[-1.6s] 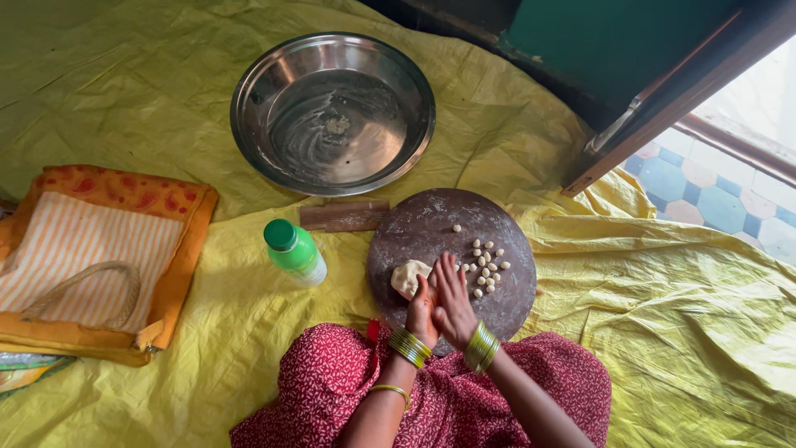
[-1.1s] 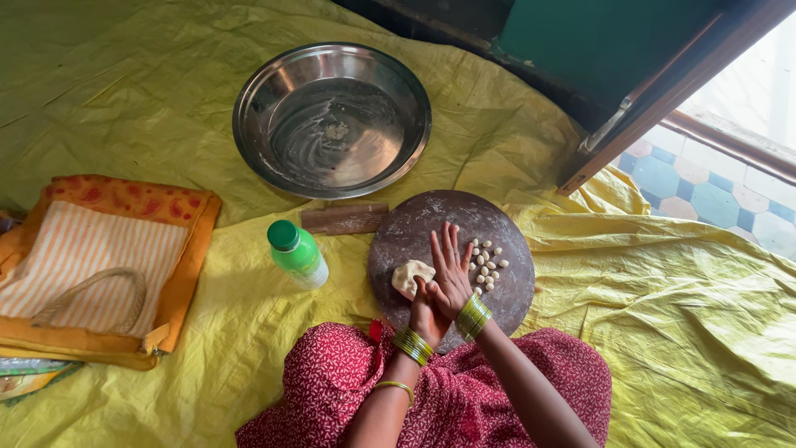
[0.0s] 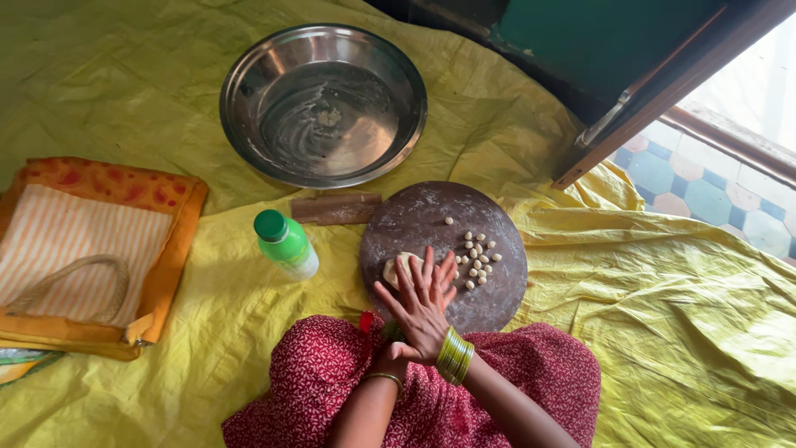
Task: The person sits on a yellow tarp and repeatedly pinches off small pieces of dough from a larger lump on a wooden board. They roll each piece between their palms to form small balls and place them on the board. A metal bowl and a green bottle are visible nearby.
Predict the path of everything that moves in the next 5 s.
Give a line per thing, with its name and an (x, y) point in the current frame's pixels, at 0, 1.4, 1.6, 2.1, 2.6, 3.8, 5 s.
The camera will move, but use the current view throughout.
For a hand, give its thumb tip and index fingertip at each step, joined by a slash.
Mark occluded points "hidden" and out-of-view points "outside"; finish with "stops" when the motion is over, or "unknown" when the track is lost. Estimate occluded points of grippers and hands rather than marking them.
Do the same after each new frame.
small dough ball: hidden (458, 291) (460, 292) (465, 297) (457, 301) (456, 288) (441, 290)
left hand: (407, 280)/(434, 251) (454, 292)/(458, 290) (459, 292)/(459, 293) (461, 301)/(461, 296) (460, 303)/(458, 298) (433, 268)/(462, 274) (392, 268)/(420, 256)
right hand: (388, 350)/(382, 280) (465, 301)/(467, 288) (466, 302)/(467, 291) (468, 306)/(465, 294) (469, 309)/(470, 303) (467, 269)/(473, 255) (447, 302)/(445, 291)

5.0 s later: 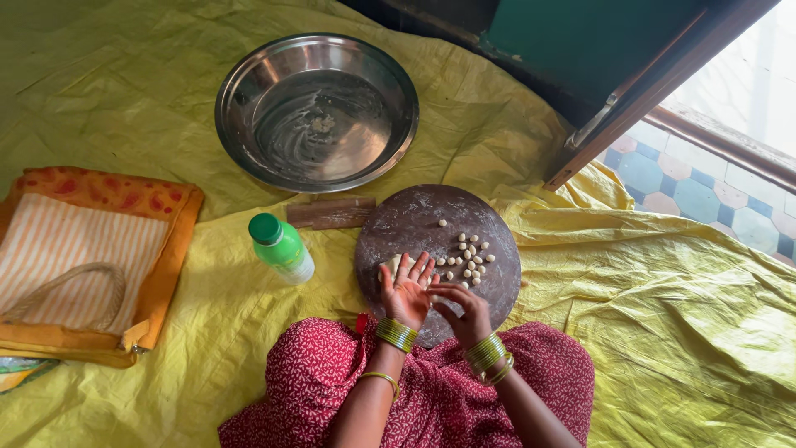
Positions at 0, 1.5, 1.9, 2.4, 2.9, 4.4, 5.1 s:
small dough ball: (427, 290) (451, 284) (453, 288) hidden hidden hidden (459, 246)
left hand: (378, 268)/(406, 256) (450, 287)/(447, 282) (452, 290)/(453, 285) (395, 268)/(400, 261) (424, 285)/(431, 273) (393, 268)/(419, 257) (345, 269)/(367, 241)
right hand: (433, 301)/(431, 290) (453, 290)/(454, 287) (457, 298)/(457, 296) (451, 312)/(423, 274) (445, 265)/(446, 257) (412, 278)/(421, 243) (454, 246)/(457, 244)

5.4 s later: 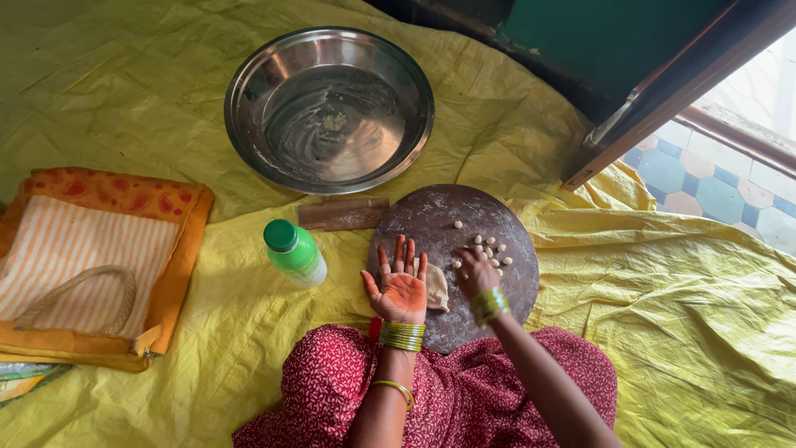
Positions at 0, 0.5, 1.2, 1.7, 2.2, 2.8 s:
large dough lump: (432, 286) (433, 287) (424, 275) (426, 279) (416, 274) (418, 276)
left hand: (360, 271)/(380, 242) (356, 271)/(373, 245) (366, 280)/(375, 263) (371, 279)/(379, 264) (420, 272)/(420, 269) (439, 312)/(436, 282)
right hand: (456, 268)/(454, 255) (438, 305)/(432, 295) (421, 287)/(422, 277) (478, 278)/(476, 276) (431, 305)/(447, 282) (458, 309)/(459, 317)

